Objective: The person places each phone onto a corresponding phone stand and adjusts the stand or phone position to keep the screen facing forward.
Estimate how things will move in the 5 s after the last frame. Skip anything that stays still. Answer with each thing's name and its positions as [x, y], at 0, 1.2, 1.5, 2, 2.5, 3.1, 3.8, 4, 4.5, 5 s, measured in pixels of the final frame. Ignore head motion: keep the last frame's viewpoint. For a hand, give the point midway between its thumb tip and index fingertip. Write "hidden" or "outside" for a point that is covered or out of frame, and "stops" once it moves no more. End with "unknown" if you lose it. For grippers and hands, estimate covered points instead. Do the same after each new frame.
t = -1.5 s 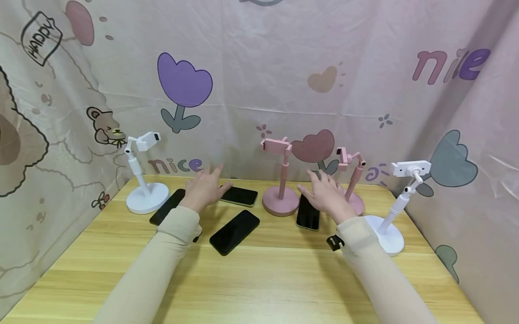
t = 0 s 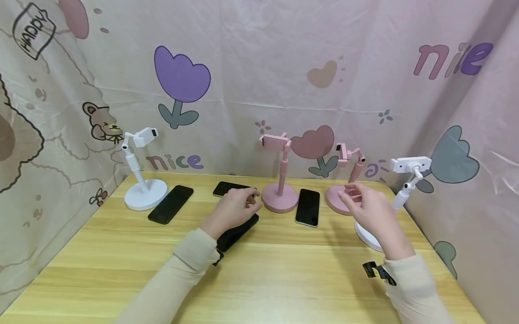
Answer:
white phone stand: [399, 202] [399, 202] [399, 202] [386, 212] [386, 212] [381, 212] [372, 212] [368, 213] [358, 215] [350, 217]
left hand: [257, 202] [279, 229] stops
right hand: [338, 190] [387, 193] [403, 196] [403, 196] [400, 198] [394, 198] [382, 202] [377, 204] [369, 207] [358, 210]

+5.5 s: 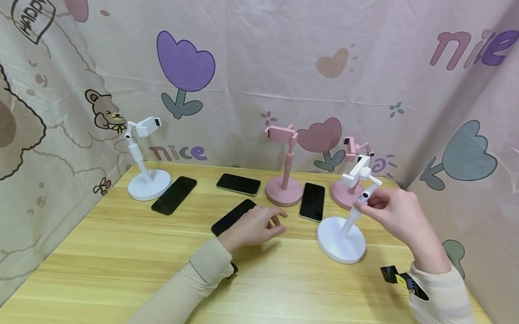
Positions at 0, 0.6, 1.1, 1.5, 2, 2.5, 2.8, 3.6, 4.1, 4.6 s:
white phone stand: [353, 218] [343, 221] [332, 224] [319, 224] [309, 221] [302, 217] [299, 215] [291, 213] stops
right hand: [356, 207] [347, 211] [336, 216] [321, 216] [310, 211] [302, 206] [297, 203] [291, 202] [286, 200] [286, 198]

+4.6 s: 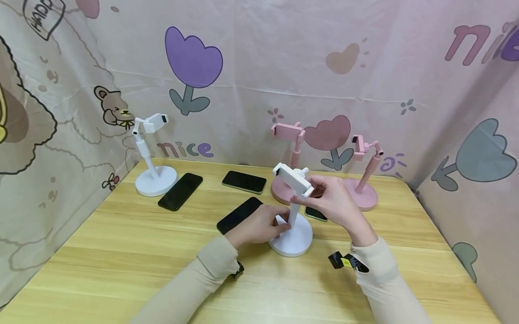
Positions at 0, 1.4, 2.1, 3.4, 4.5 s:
left hand: [287, 228] [283, 219] [278, 208] [270, 185] [277, 184]
right hand: [292, 196] [293, 192] [311, 184] [307, 190] [316, 210]

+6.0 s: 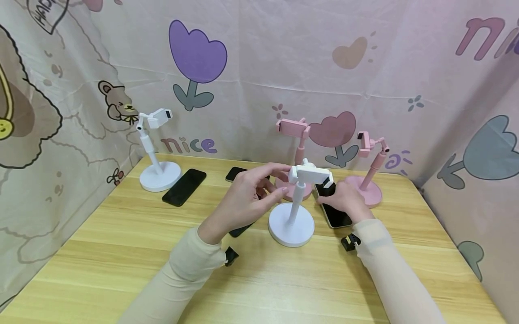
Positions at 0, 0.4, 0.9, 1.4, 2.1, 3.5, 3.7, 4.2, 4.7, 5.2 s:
black-screen phone with pale green edges: [332, 205] [334, 201] [336, 198] [335, 194] [339, 186] [352, 173] [355, 170] [362, 169] [368, 170] [370, 163]
right hand: [322, 200] [326, 193] [329, 185] [333, 182] [336, 172] [355, 159] [360, 156] [369, 153] [375, 153] [377, 147]

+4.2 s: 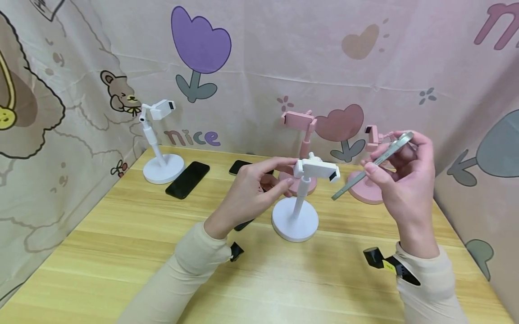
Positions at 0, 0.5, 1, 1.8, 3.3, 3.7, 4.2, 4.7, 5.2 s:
black-screen phone with pale green edges: [372, 166] [379, 166] [383, 159] [374, 145] [362, 148] [358, 144] [358, 145] [355, 145] [351, 146]
right hand: [379, 149] [386, 148] [389, 142] [379, 130] [360, 134] [354, 128] [354, 130] [347, 132] [343, 132]

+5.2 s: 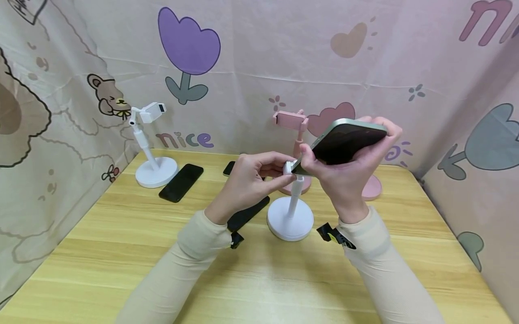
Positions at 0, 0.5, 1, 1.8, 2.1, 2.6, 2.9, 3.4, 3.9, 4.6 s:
black-screen phone with pale green edges: [341, 146] [337, 146] [338, 147] [335, 151] [327, 159] [323, 160] [323, 162] [320, 165] stops
right hand: [332, 132] [328, 133] [329, 134] [330, 136] [325, 141] [327, 150] [327, 155] [323, 160] [320, 160] [285, 188]

